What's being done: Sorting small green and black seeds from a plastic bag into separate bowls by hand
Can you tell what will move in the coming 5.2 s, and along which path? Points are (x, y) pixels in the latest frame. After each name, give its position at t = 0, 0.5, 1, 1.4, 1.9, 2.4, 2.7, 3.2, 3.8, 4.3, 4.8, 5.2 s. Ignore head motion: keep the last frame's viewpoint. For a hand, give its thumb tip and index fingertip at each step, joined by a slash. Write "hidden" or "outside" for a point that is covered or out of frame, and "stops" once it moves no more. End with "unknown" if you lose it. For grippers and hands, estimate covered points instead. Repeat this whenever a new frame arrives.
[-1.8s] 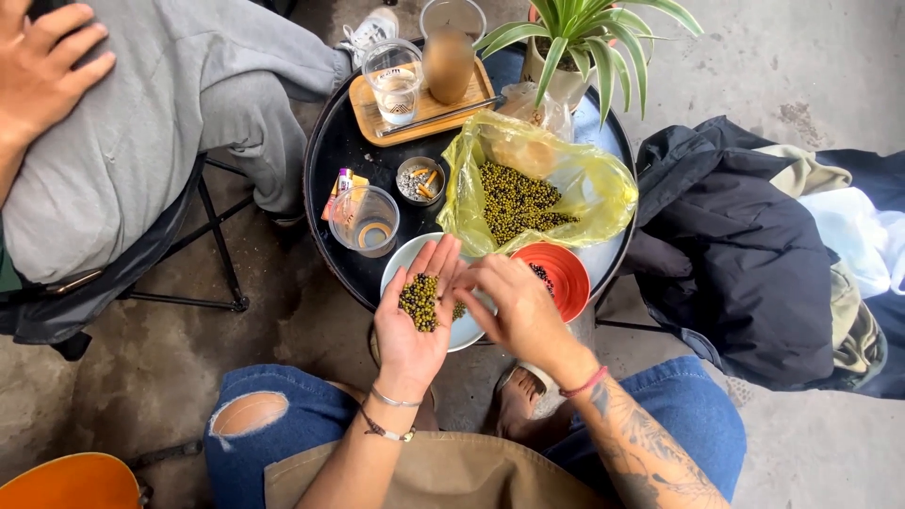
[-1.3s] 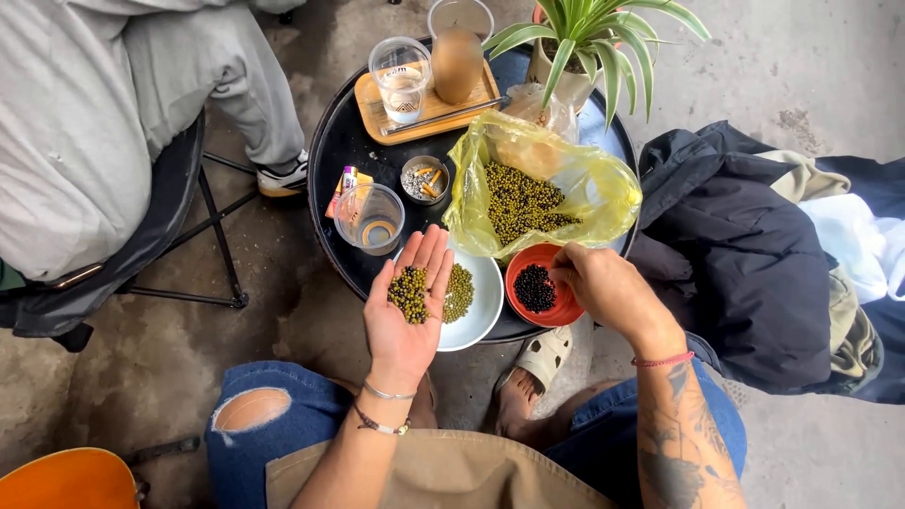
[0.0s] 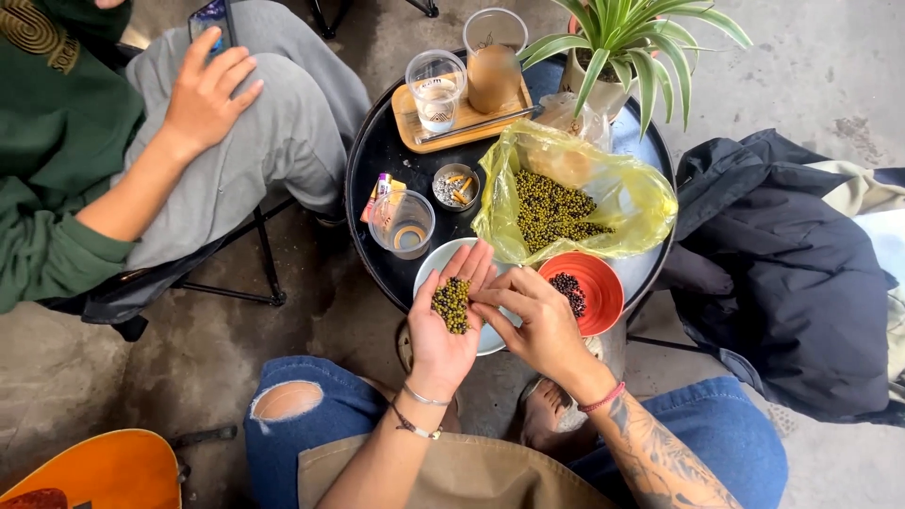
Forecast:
right hand: (474, 307)/(474, 302) (517, 298)/(521, 295) (500, 304)/(500, 300) (484, 305)/(481, 298) (478, 309)/(470, 306) (475, 311)/(476, 309) (502, 299)/(511, 298) (482, 318)/(481, 311) (534, 289)/(527, 281) (479, 315)/(474, 306) (482, 319)/(466, 301) (485, 319)/(479, 313)

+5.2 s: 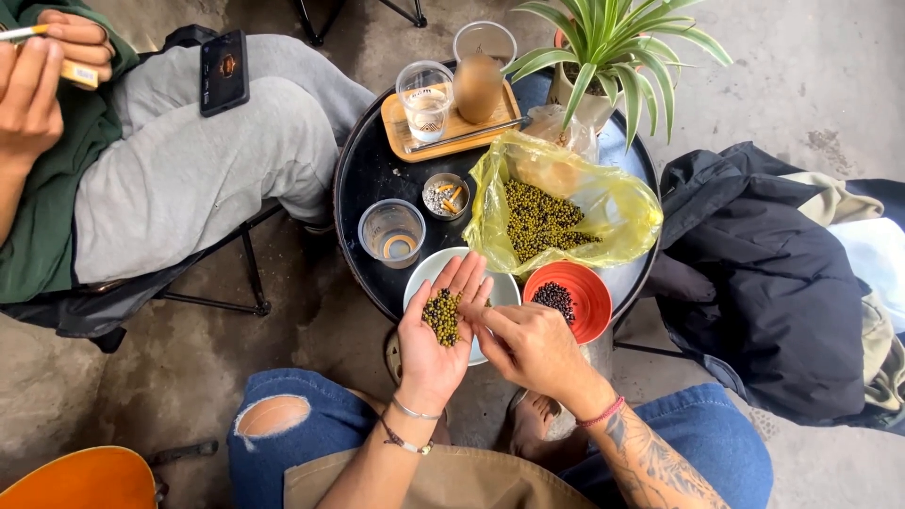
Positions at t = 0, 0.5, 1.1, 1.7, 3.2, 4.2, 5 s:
right hand: (476, 329)/(470, 323) (479, 326)/(464, 314) (480, 327)/(466, 300) (479, 330)/(471, 316) (482, 330)/(476, 323) (480, 323)/(494, 336) (481, 318)/(487, 329)

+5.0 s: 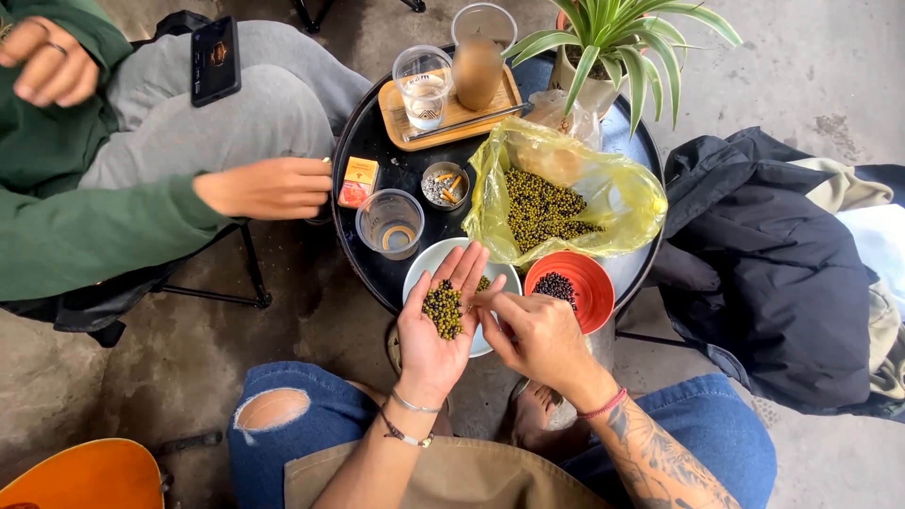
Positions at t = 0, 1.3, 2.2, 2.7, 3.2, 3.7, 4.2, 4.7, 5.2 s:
left hand: (430, 273)/(460, 248) (442, 278)/(475, 256) (446, 279)/(479, 258) (429, 277)/(457, 253) (430, 275)/(458, 255) (438, 278)/(468, 258) (446, 280)/(474, 262) (441, 274)/(473, 258) (416, 266)/(444, 244)
right hand: (481, 310)/(487, 322) (476, 318)/(488, 321) (478, 320)/(494, 320) (530, 297)/(534, 280) (470, 321)/(469, 318) (470, 324)/(473, 321) (471, 332)/(487, 329) (510, 310)/(513, 300) (542, 301)/(542, 287)

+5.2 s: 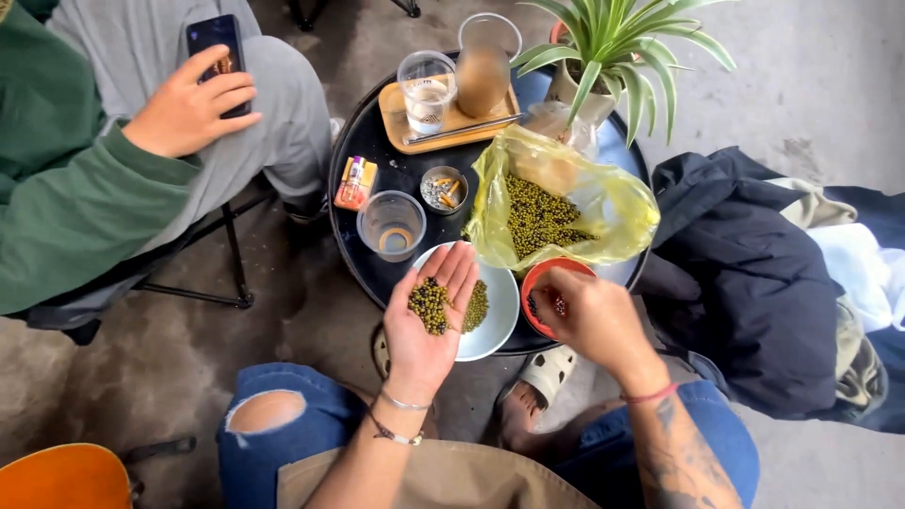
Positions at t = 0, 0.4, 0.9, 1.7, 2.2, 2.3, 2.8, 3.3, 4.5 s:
handful of green and black seeds: (428, 304) (410, 297) (423, 300) (427, 307) (426, 307) (427, 306) (428, 304) (427, 308) (442, 315)
left hand: (415, 268)/(444, 247) (393, 264)/(420, 234) (406, 267)/(435, 233) (411, 276)/(439, 240) (409, 277)/(436, 241) (410, 276)/(437, 241) (410, 274)/(439, 240) (409, 278)/(436, 245) (425, 284)/(458, 251)
right hand: (538, 306)/(539, 293) (561, 281)/(562, 270) (450, 374)/(456, 286) (449, 395)/(462, 288) (450, 384)/(467, 283) (449, 390)/(462, 287) (446, 378)/(462, 282) (449, 369)/(465, 278) (467, 321)/(477, 281)

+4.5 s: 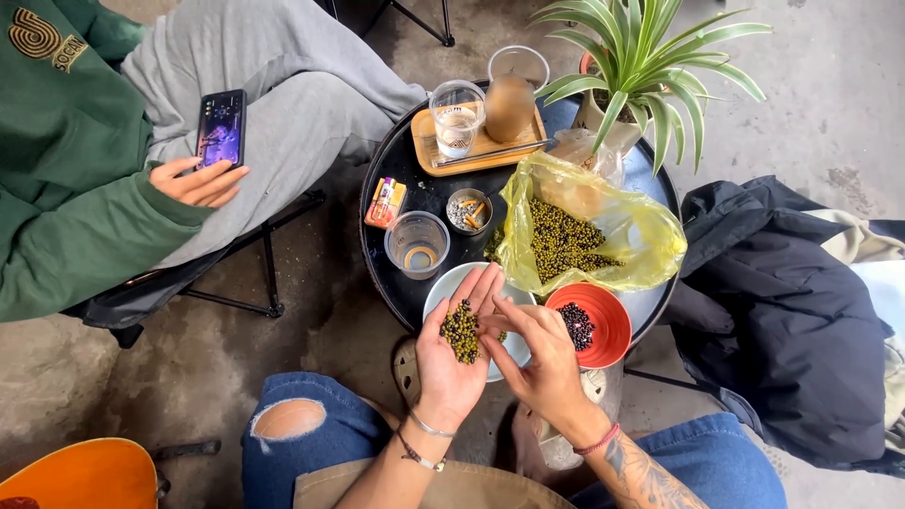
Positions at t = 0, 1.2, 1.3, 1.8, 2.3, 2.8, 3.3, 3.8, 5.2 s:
left hand: (446, 299)/(480, 268) (440, 297)/(470, 268) (441, 297)/(471, 267) (455, 299)/(489, 270) (464, 305)/(496, 280) (461, 303)/(496, 279) (455, 300)/(488, 273) (442, 300)/(467, 273) (442, 294)/(473, 267)
right hand: (486, 338)/(497, 298) (576, 309)/(574, 286) (568, 312)/(557, 294) (488, 332)/(485, 328) (488, 337)/(486, 327) (488, 325)/(483, 314) (502, 328)/(501, 314) (610, 286)/(608, 280) (583, 321)/(579, 302)

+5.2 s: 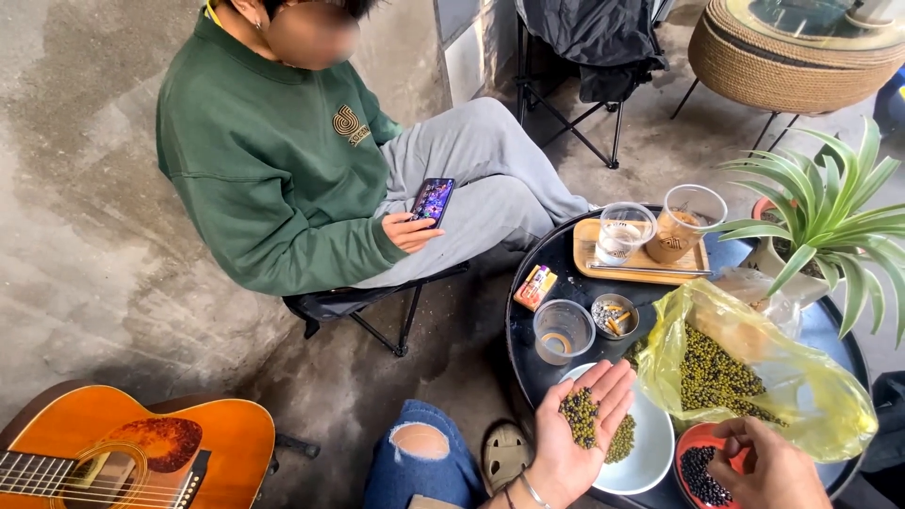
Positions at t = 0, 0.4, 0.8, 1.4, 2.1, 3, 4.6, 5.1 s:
handful of green and black seeds: (580, 416) (573, 413) (574, 407) (584, 419) (583, 421) (592, 438) (558, 403) (562, 402)
left hand: (573, 379)/(609, 364) (573, 376)/(595, 362) (568, 374)/(598, 356) (580, 381)/(616, 366) (582, 386)/(616, 370) (591, 401)/(626, 387) (552, 367)/(586, 349) (555, 370)/(588, 353)
right hand: (718, 470)/(716, 446) (720, 471)/(723, 455) (716, 444)/(717, 434) (619, 427)/(616, 417) (705, 440)/(708, 434) (621, 431)/(622, 428) unknown

